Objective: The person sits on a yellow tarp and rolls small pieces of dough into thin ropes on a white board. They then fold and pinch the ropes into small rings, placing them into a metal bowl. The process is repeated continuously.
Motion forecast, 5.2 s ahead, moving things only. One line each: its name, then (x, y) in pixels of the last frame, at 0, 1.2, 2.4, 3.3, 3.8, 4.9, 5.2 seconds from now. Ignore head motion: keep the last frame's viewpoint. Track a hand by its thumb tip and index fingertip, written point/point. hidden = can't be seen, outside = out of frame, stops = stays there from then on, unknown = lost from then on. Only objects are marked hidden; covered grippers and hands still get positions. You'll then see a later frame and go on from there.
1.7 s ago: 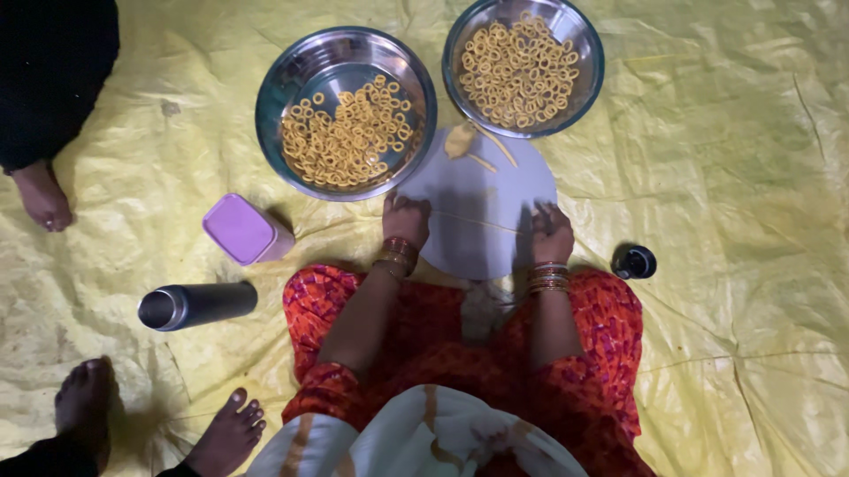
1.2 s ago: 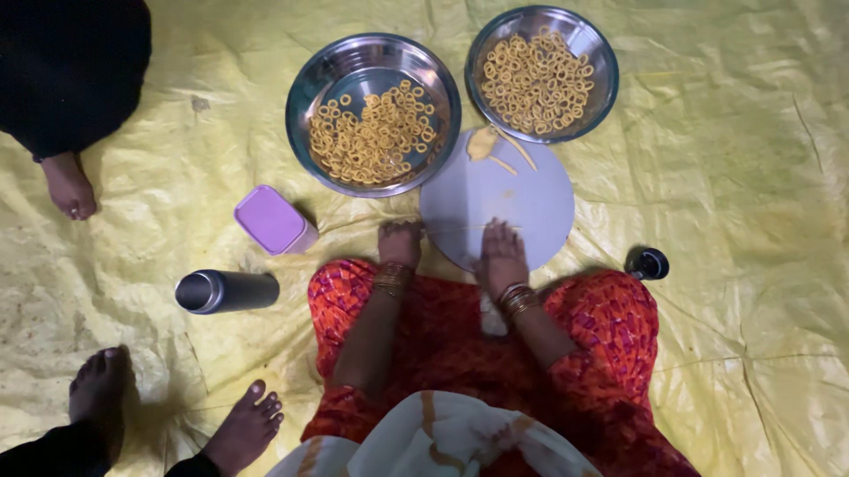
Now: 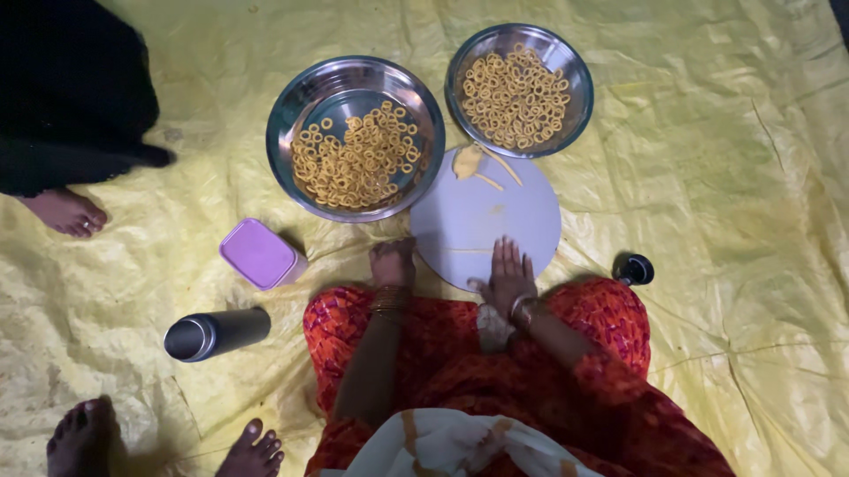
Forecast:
long thin dough rope: (478, 250) (495, 243) (499, 244) (476, 254) (483, 237) (492, 245) (491, 248)
left hand: (410, 248)/(414, 242) (426, 261)/(421, 250) (421, 261)/(428, 252) (465, 244)/(475, 240) (465, 218)/(470, 215) (465, 237)/(466, 228) (468, 238)/(466, 228)
right hand: (470, 275)/(500, 238) (486, 265)/(513, 229) (497, 268)/(527, 234) (475, 268)/(466, 258) (486, 237)/(472, 235) (497, 245)/(487, 239) (499, 245)/(486, 242)

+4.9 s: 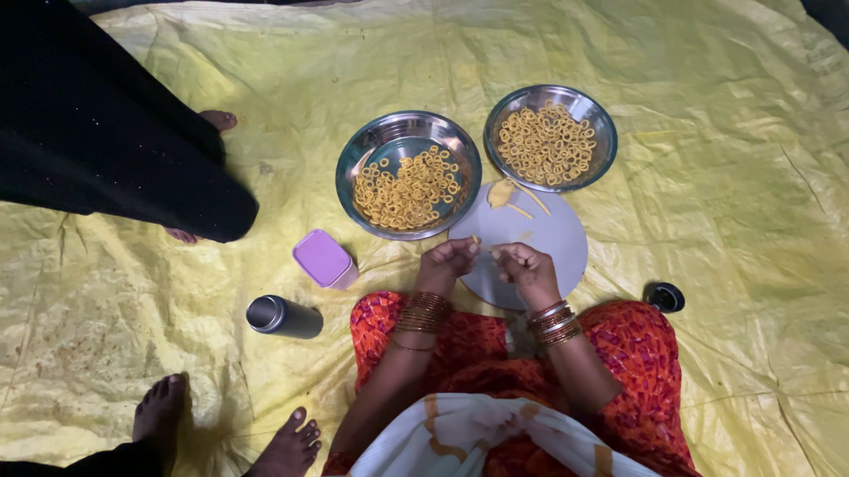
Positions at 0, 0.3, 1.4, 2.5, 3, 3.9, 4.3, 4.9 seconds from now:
long thin dough rope: (494, 252) (491, 253) (492, 266) (507, 254) (519, 247) stops
small dough ring: hidden hidden hidden (461, 251) (461, 261) (475, 260) (482, 262) (481, 266)
left hand: (473, 248)/(476, 242) (475, 248)/(474, 241) (474, 260)/(473, 257) (458, 253)/(462, 256) (459, 263)/(463, 261) (471, 263)/(478, 263) (478, 264)/(481, 263) (473, 272)/(478, 269)
right hand: (503, 257)/(494, 252) (503, 255)/(492, 252) (496, 261)/(487, 255) (507, 253)/(510, 246) (488, 254)/(481, 247) (492, 266)/(481, 259) (496, 264)/(488, 260) (492, 271)/(484, 265)

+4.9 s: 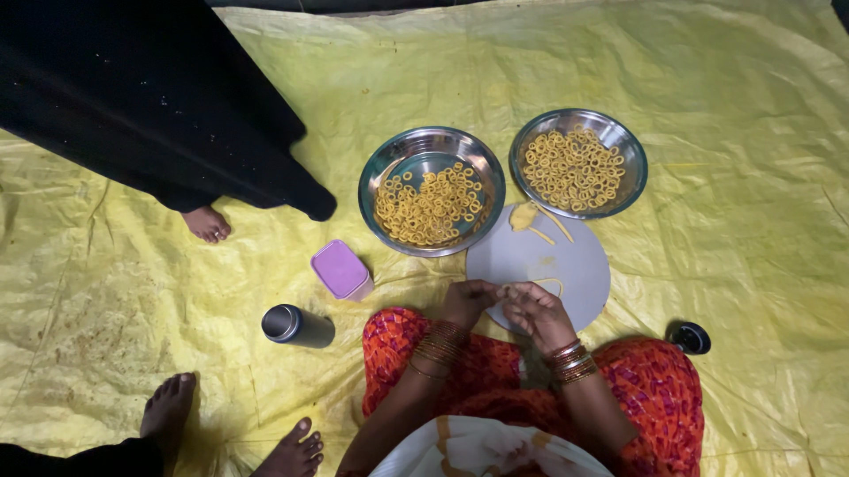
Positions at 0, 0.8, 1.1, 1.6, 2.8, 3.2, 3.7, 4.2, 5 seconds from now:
long thin dough rope: (553, 280) (553, 280) (553, 280) (524, 274) (532, 291) (531, 290) (521, 319) (529, 325) (539, 331)
small dough ring: (504, 291) (562, 230) (552, 230) (576, 241) stops
left hand: (494, 296)/(499, 292) (486, 301)/(479, 276) (465, 291)/(464, 285) (477, 295)/(476, 284) (506, 298)/(509, 288) (507, 303)/(511, 288) (494, 284)/(499, 274) (509, 294)/(519, 284) (507, 301)/(529, 281)
right hand: (515, 296)/(507, 290) (565, 230)/(571, 231) (549, 235)/(557, 231) (527, 295)/(529, 281) (534, 293)/(529, 279) (538, 289)/(529, 278) (522, 307)/(514, 300) (523, 303)/(514, 300) (530, 304)/(520, 303)

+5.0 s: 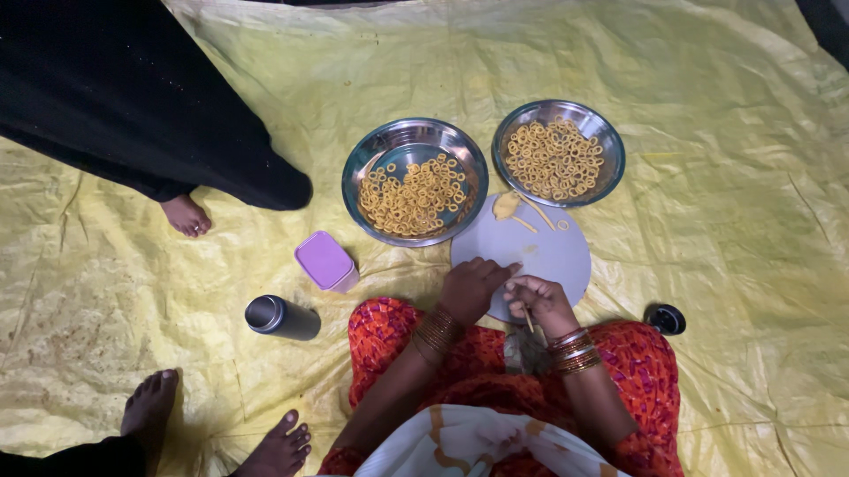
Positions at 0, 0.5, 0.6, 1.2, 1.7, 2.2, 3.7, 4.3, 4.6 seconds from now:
long thin dough rope: (527, 313) (519, 270) (513, 273) (510, 281) (508, 289) (511, 285) (503, 273) (504, 270) (511, 265)
small dough ring: hidden (481, 256) (480, 257) (491, 260) (536, 254) (548, 233) stops
left hand: (495, 284)/(517, 263) (476, 258)/(473, 241) (478, 259)/(474, 242) (484, 264)/(483, 245) (463, 291)/(461, 280) (471, 304)/(470, 294) (484, 278)/(483, 272) (492, 266)/(496, 255) (506, 260)/(510, 244)
right hand: (517, 287)/(508, 287) (519, 272)/(519, 266) (512, 279)/(513, 268) (506, 259)/(490, 264) (534, 254)/(529, 252) (509, 284)/(515, 272) (522, 276)/(514, 274) (516, 273)/(510, 270) (518, 273)/(510, 264)

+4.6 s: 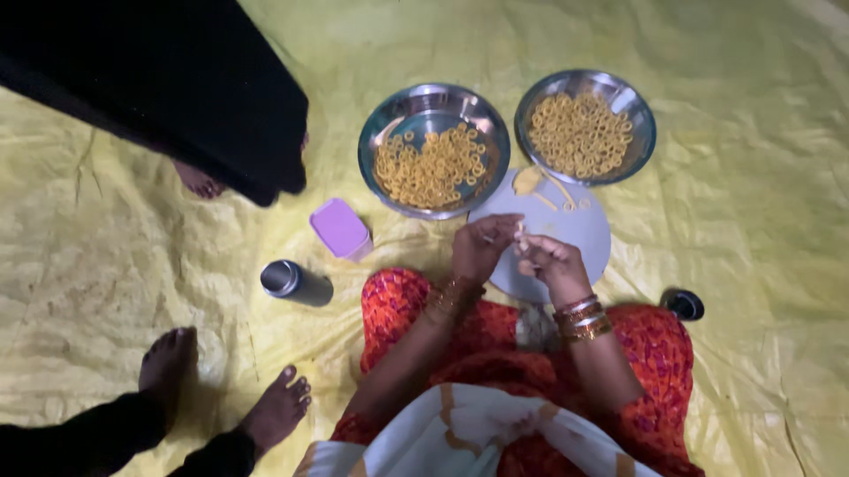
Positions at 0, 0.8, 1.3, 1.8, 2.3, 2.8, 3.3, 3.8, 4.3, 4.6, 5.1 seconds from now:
long thin dough rope: (520, 236) (528, 236) (526, 234) (544, 258) (542, 262) (540, 267) (537, 273) hidden hidden hidden hidden
short thick dough strip: (545, 200) (545, 200) (545, 200) (545, 200) (545, 200) (545, 200) (545, 200) (524, 204) (508, 244) stops
small dough ring: hidden hidden hidden (488, 217) (487, 226) (500, 241) (568, 217) stops
left hand: (516, 232)/(521, 216) (514, 230)/(535, 213) (507, 231)/(522, 211) (489, 220)/(489, 207) (489, 225)/(486, 208) (484, 245)/(486, 229) (483, 277)/(482, 268) (473, 289)/(476, 278) (465, 289)/(472, 271) (471, 290)/(478, 267) (473, 301)/(476, 277)
right hand: (527, 246)/(520, 237) (536, 235)/(529, 231) (537, 235)/(530, 230) (547, 255)/(550, 255) (540, 255)/(543, 244) (511, 241)/(502, 242) (572, 213)/(571, 210) (531, 213)/(532, 209) (531, 258)/(531, 248) (531, 273)/(528, 264) (510, 248)/(511, 246)

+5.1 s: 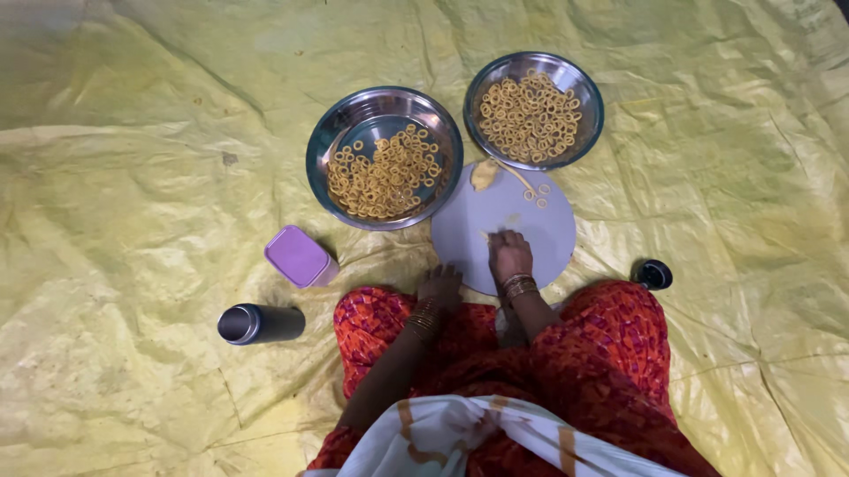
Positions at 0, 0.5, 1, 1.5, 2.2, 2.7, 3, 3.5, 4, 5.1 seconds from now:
short thick dough strip: (494, 237) (494, 234) (494, 232) (493, 228) (491, 220) (495, 241) (491, 229) (489, 220) (492, 223) (500, 232)
left hand: (459, 297)/(459, 273) (459, 279)/(459, 265) (461, 272)/(459, 259) (461, 282)/(460, 262) (454, 281)/(461, 264) (457, 288)/(465, 262) (454, 283)/(464, 263) stops
right hand: (490, 240)/(491, 238) (502, 237)/(501, 235) (492, 250)/(501, 226) (481, 249)/(498, 222) (474, 242)/(497, 213) (476, 265)/(487, 237) (466, 239)/(483, 209) (469, 230)/(487, 198) (472, 240)/(492, 207) (481, 261)/(511, 227)

